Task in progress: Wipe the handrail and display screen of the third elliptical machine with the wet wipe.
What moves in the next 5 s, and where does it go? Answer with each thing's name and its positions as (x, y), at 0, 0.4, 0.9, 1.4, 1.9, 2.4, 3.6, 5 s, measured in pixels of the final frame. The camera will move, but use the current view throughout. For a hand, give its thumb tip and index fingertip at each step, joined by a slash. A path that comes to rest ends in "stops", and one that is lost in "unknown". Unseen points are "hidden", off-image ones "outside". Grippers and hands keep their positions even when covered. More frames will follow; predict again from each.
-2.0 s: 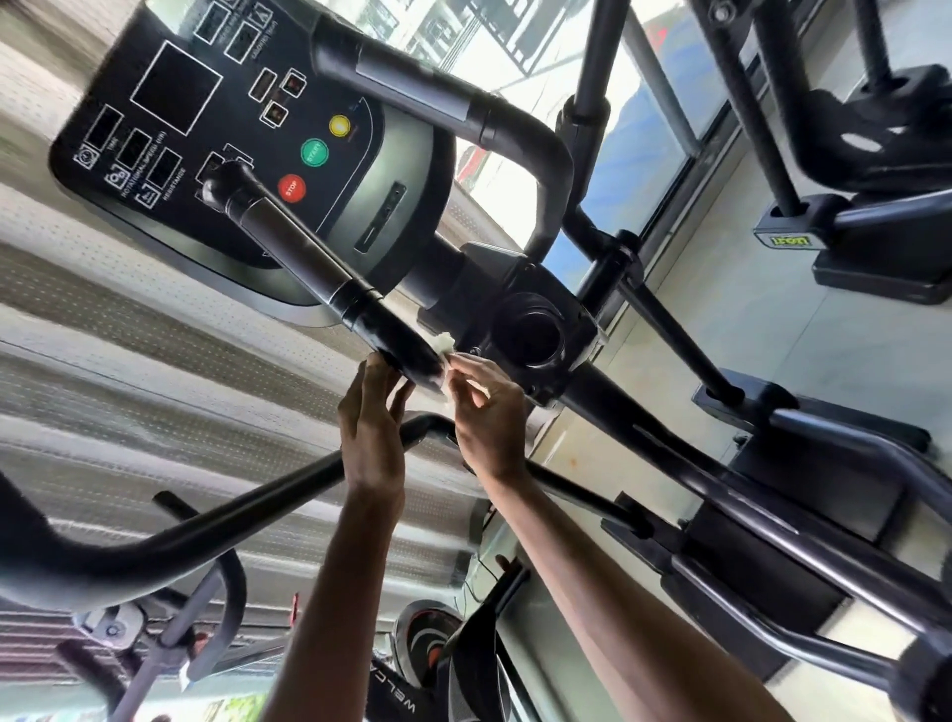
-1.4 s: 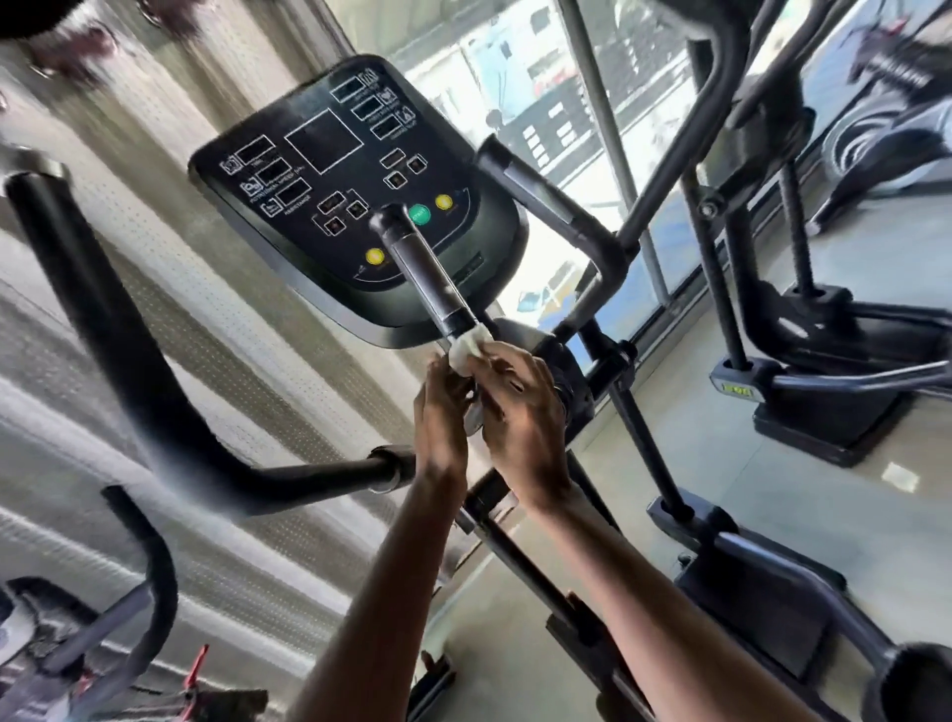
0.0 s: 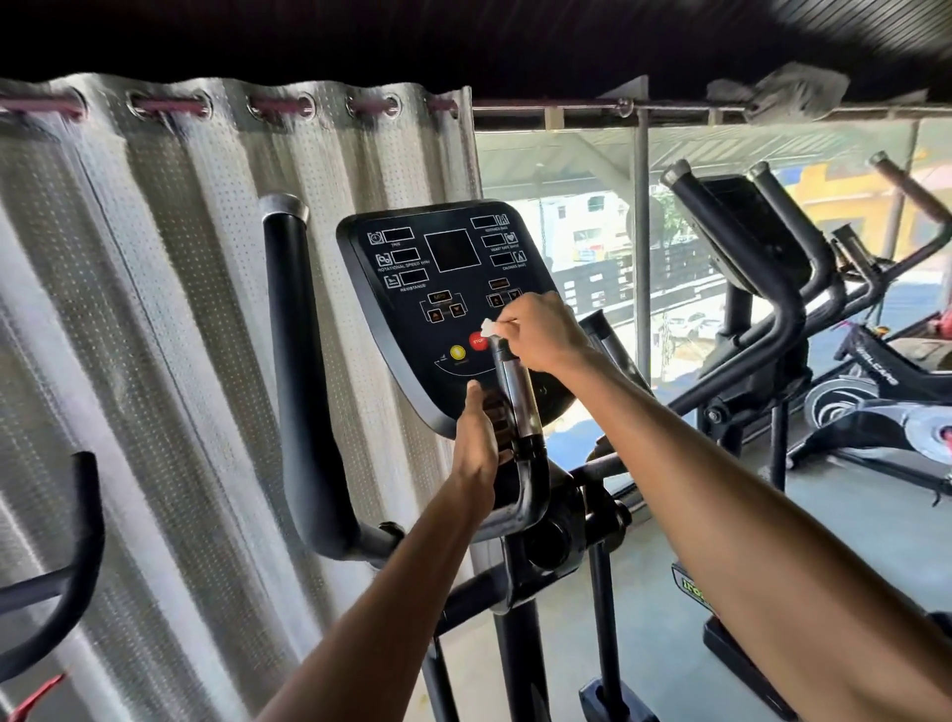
white wet wipe: (488, 327) (504, 398) (513, 524) (542, 581) (483, 682) outside (366, 721) (327, 342)
left hand: (472, 385)/(513, 398) (473, 396)/(514, 411) (478, 513)/(507, 494) (524, 582)/(516, 572) (434, 690)/(432, 686) outside/(337, 667) outside/(261, 646) (214, 444)/(257, 403)
right hand: (506, 324)/(508, 337) (512, 413)/(508, 403) (526, 536)/(520, 524) (557, 572)/(538, 564) (516, 647)/(491, 616) outside/(391, 682) (363, 682)/(374, 566) (339, 336)/(351, 326)

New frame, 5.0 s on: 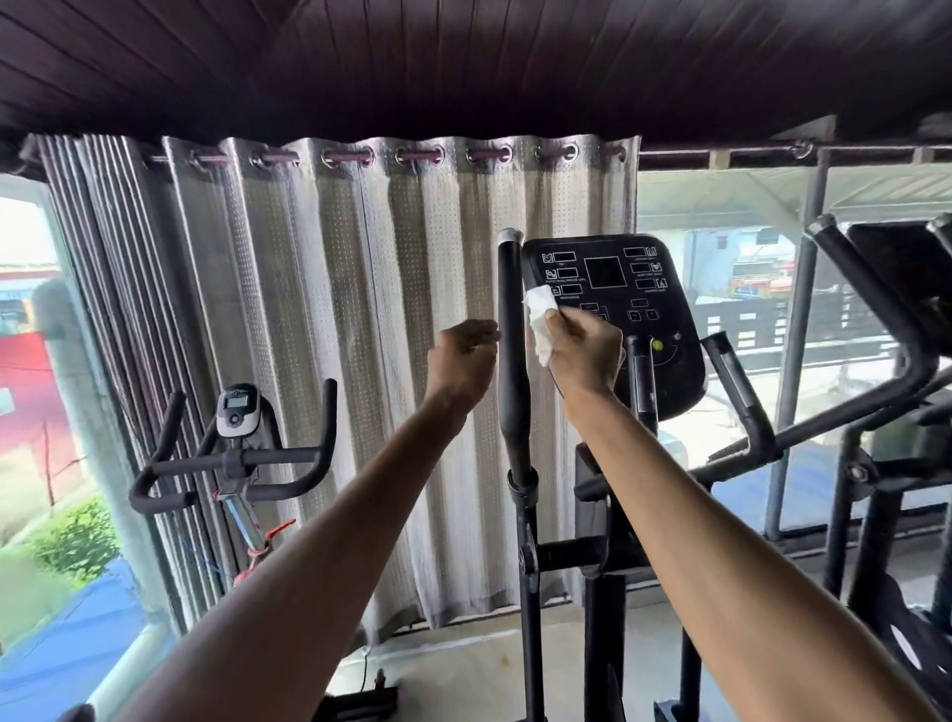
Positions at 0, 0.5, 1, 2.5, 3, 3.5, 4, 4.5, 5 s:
white wet wipe: (540, 316) (507, 253) (500, 255) (508, 240) (509, 224) (493, 246) (521, 284) (507, 249) (490, 277)
left hand: (488, 353)/(509, 338) (512, 295)/(504, 289) (523, 296)/(511, 287) (520, 303)/(503, 304) (515, 319)/(512, 319) (514, 319)/(512, 319) (515, 318)/(513, 320) (513, 319)/(512, 322) (512, 329)/(519, 343)
right hand: (548, 313)/(553, 309) (518, 267)/(514, 257) (518, 265)/(506, 258) (514, 255)/(510, 247) (524, 227)/(521, 220) (508, 243)/(501, 236) (513, 282)/(508, 271) (521, 260)/(518, 249) (496, 261)/(493, 255)

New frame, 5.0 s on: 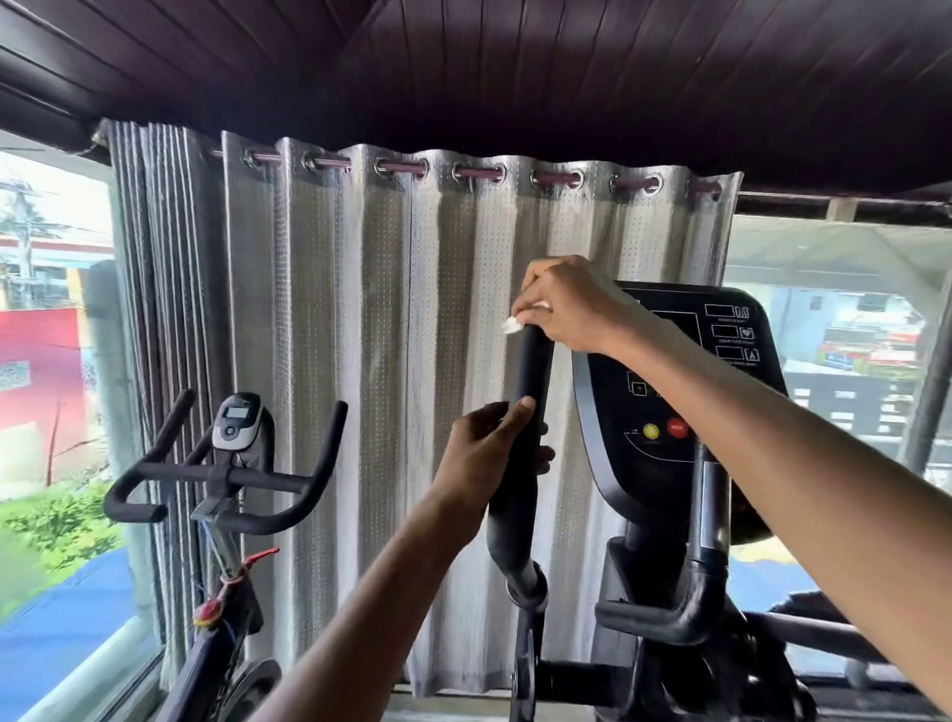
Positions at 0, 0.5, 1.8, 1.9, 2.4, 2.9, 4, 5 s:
white wet wipe: (513, 323) (522, 329) (497, 378) (502, 365) (520, 372) (506, 354) (555, 405) (498, 428)
left hand: (527, 402)/(538, 421) (529, 410)/(537, 424) (520, 437)/(514, 486) (519, 440)/(508, 492) (512, 441)/(525, 496) (522, 442)/(516, 479) (520, 442)/(525, 477) (490, 480)/(520, 472)
right hand: (524, 303)/(522, 294) (547, 345)/(539, 330) (512, 374)/(507, 369) (517, 375)/(513, 368) (540, 395)/(535, 372) (522, 348)/(517, 346) (539, 403)/(530, 391) (501, 387)/(498, 402)

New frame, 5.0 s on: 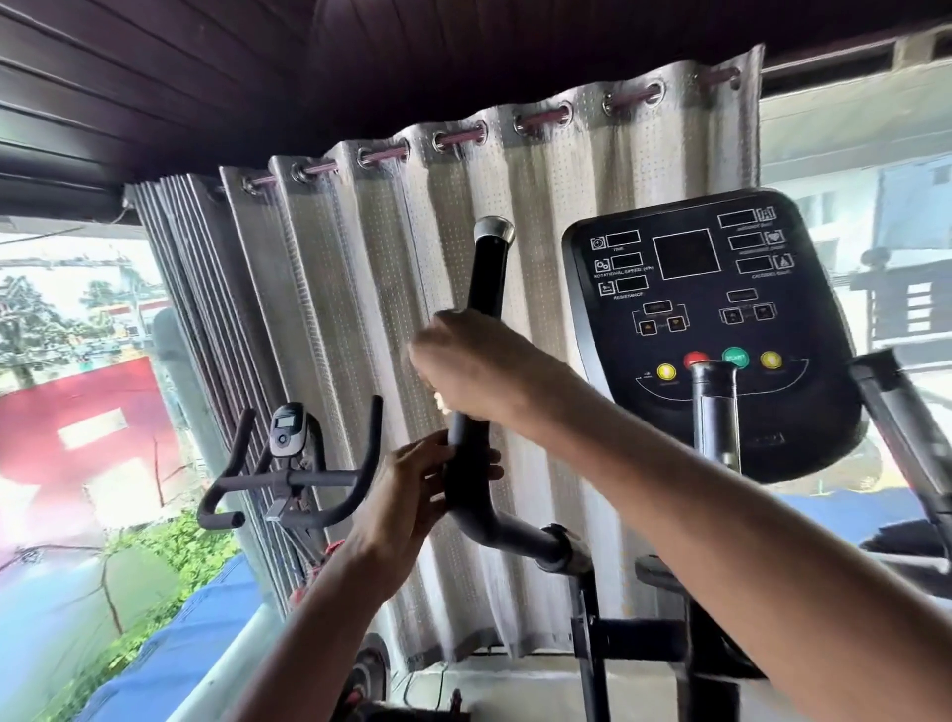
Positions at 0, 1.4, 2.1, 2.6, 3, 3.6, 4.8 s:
white wet wipe: (440, 400) (443, 368) (431, 402) (407, 470) (446, 438) (488, 414) (483, 441)
left hand: (447, 453)/(480, 440) (453, 472)/(486, 481) (444, 484)/(471, 481) (431, 479)/(420, 422) (434, 437)/(442, 446) (435, 458)/(465, 463) (451, 491)/(448, 527)
right hand: (436, 358)/(437, 375) (468, 364)/(455, 372) (431, 392)/(433, 388) (419, 459)/(417, 451) (454, 425)/(454, 408) (490, 435)/(489, 428) (480, 466)/(490, 451)

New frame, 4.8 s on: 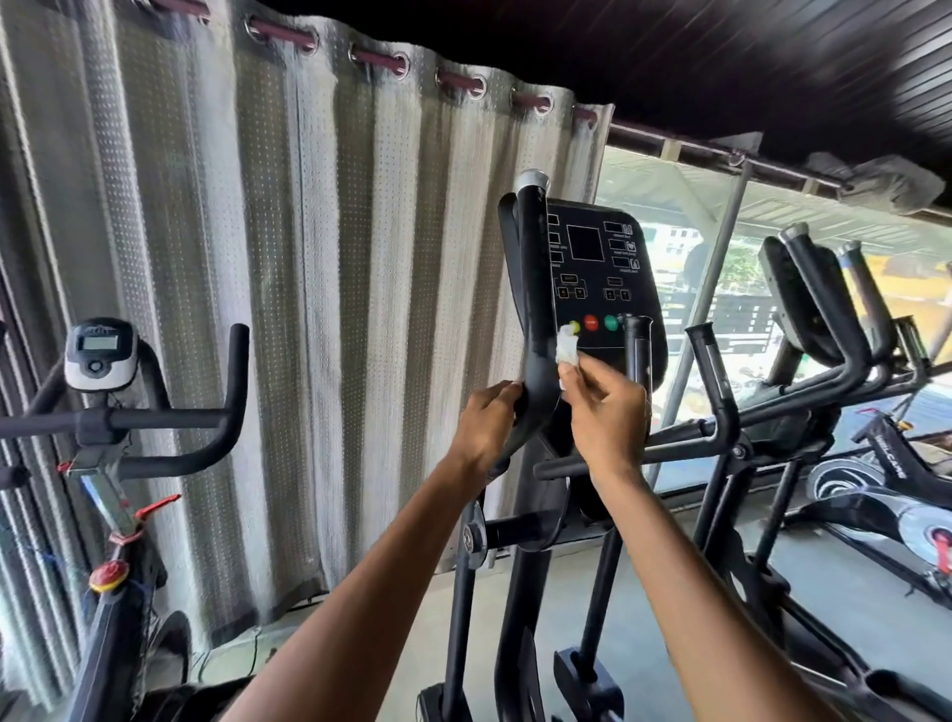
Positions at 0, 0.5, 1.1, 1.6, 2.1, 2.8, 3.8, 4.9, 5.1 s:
white wet wipe: (567, 347) (508, 370) (532, 364) (558, 366) (511, 381) (560, 405) (497, 417) (518, 291) (513, 239)
left hand: (519, 389)/(530, 413) (519, 407)/(530, 416) (511, 424)/(543, 409) (515, 379)/(541, 385) (505, 345)/(527, 361) (529, 343)/(538, 354) (464, 384)/(503, 420) (477, 313)/(530, 324) (512, 314)/(532, 322)
right hand: (568, 364)/(566, 356) (535, 375)/(531, 372) (559, 386)/(551, 362) (580, 387)/(582, 364) (541, 402)/(532, 385) (556, 422)/(563, 416) (514, 429)/(516, 428) (523, 258)/(517, 272) (523, 203)/(511, 214)

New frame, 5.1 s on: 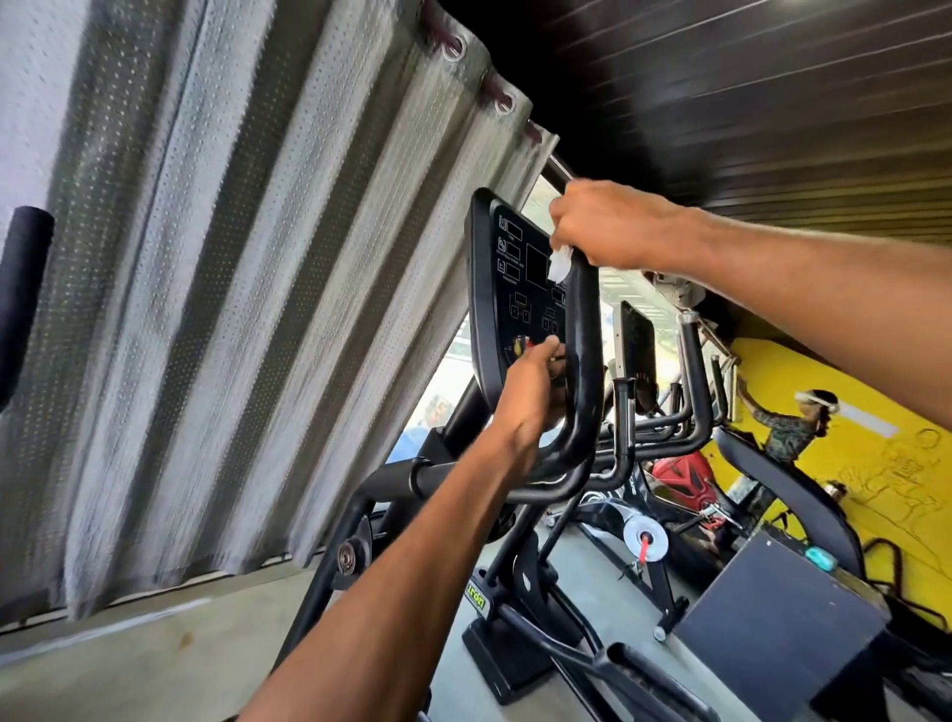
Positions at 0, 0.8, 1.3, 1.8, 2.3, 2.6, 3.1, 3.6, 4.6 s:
white wet wipe: (559, 263) (559, 384) (559, 479) (538, 487) (517, 470) (508, 454) (560, 425) (576, 401) (475, 447)
left hand: (551, 348)/(583, 367) (496, 393)/(533, 411) (528, 383)/(551, 412) (611, 431)/(585, 434) (589, 453)/(577, 452) (587, 461)/(568, 458) (604, 457)/(574, 437) (604, 428)/(582, 415) (522, 465)/(531, 458)
right hand: (591, 232)/(565, 236) (543, 411)/(530, 411) (587, 495)/(575, 474) (558, 474)/(555, 463) (521, 481)/(518, 467) (513, 472)/(509, 455) (563, 435)/(555, 423) (579, 411)/(571, 403) (485, 451)/(477, 443)

